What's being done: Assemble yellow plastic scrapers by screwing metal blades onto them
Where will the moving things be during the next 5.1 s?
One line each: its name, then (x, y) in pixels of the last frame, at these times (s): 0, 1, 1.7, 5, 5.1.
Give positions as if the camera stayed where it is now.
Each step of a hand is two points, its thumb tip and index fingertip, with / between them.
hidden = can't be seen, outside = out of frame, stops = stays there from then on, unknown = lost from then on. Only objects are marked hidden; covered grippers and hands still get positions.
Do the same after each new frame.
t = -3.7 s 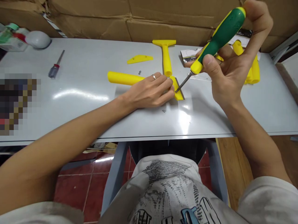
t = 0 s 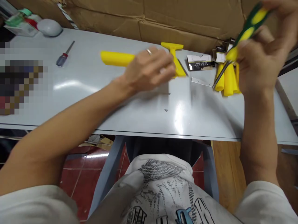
long-handled yellow scraper: (144, 63) (114, 40) (126, 46) (144, 73) (144, 73)
green and yellow screwdriver: (242, 40) (194, 94) stops
bunch of yellow scrapers with card labels: (230, 75) (230, 75) (230, 75) (227, 71) (226, 70)
small metal screw: (166, 110) (163, 97) hidden hidden hidden
small metal screw: (169, 93) (161, 94) hidden hidden hidden
left hand: (173, 71)/(169, 76) (142, 37)/(136, 23) (151, 46)/(154, 35) (170, 73)/(170, 72) (170, 73)/(171, 71)
right hand: (183, 68)/(180, 34) (165, 97)/(161, 97) (150, 81)/(145, 84) (208, 73)/(223, 53) (211, 67)/(237, 46)

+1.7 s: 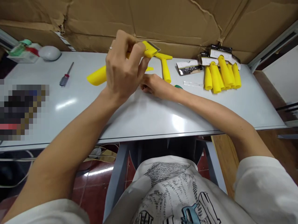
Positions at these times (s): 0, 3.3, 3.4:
long-handled yellow scraper: (124, 63) (141, 83) (141, 83)
bunch of yellow scrapers with card labels: (223, 73) (212, 72) (212, 71)
left hand: (145, 61)/(146, 51) (164, 80)/(164, 78) (163, 80)/(164, 78)
right hand: (146, 89)/(142, 92) (197, 76)/(208, 57) (198, 70)/(218, 49)

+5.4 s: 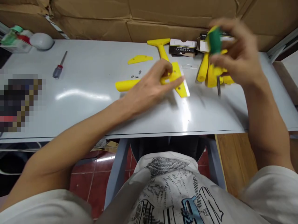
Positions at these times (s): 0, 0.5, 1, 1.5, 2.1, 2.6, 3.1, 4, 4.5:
long-handled yellow scraper: (153, 82) (158, 95) (158, 95) (162, 95) (162, 103) (162, 96) (164, 94) stops
green and yellow screwdriver: (216, 55) (205, 62) (201, 66) (197, 68) (200, 76) (204, 71) (203, 72) (201, 75) (205, 64)
left hand: (180, 80)/(176, 81) (180, 97)/(182, 95) (181, 97)/(181, 93) (180, 97)/(181, 97) (181, 103)/(183, 102) (171, 107)/(173, 97) (167, 101)/(171, 91) (169, 95)/(171, 88) (167, 96)/(167, 90)
right hand: (190, 82)/(181, 60) (192, 74)/(211, 27) (195, 80)/(216, 35) (187, 84)/(187, 28) (197, 98)/(211, 52) (200, 97)/(226, 36) (194, 93)/(207, 30) (201, 82)/(245, 59) (193, 74)/(241, 32)

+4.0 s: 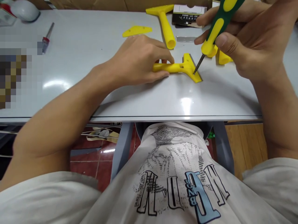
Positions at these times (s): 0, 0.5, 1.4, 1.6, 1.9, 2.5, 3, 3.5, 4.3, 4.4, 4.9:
green and yellow screwdriver: (216, 29) (219, 28) (227, 22) (224, 23) (227, 17) (226, 20) (219, 26) (215, 28) (210, 29) (212, 27) (216, 26)
left hand: (172, 71)/(174, 66) (169, 73)/(170, 69) (169, 70)/(171, 66) (170, 70)/(171, 66) (169, 71)/(171, 71) (168, 70)/(171, 70) (167, 68)/(170, 66) (167, 68)/(170, 66) (169, 65)/(170, 62) (167, 67)/(166, 65) (170, 74)/(167, 77)

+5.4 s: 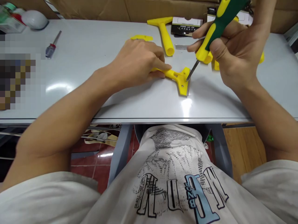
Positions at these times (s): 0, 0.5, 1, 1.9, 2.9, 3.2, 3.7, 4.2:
long-handled yellow scraper: (163, 71) (164, 71) (166, 69) (168, 69) (163, 76) (165, 80) (168, 81) (165, 84)
green and yellow screwdriver: (212, 35) (204, 43) (196, 54) (196, 49) (210, 34) (217, 23) (239, 15) (206, 72)
left hand: (165, 69)/(170, 69) (167, 69)/(170, 69) (169, 70)/(173, 67) (170, 67)/(174, 69) (175, 78)/(168, 79) (174, 79)/(167, 81) (181, 86)/(186, 74) unknown
right hand: (213, 48)/outside (206, 66)/outside (203, 64)/outside (192, 61)/outside (207, 62)/outside (211, 55)/outside (218, 34)/outside (194, 69)/(193, 55)

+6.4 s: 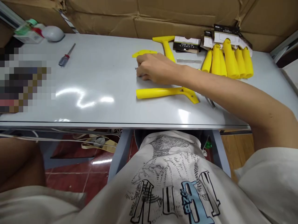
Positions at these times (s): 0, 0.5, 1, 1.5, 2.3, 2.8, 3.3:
long-handled yellow scraper: (167, 92) (167, 92) (166, 92) (166, 89) (165, 84) stops
right hand: (147, 79)/(145, 80) (135, 84)/(141, 80) (183, 66)/(185, 67) (186, 81)/(190, 75) (176, 80)/(187, 64) (179, 82)/(188, 65) (183, 82)/(183, 71)

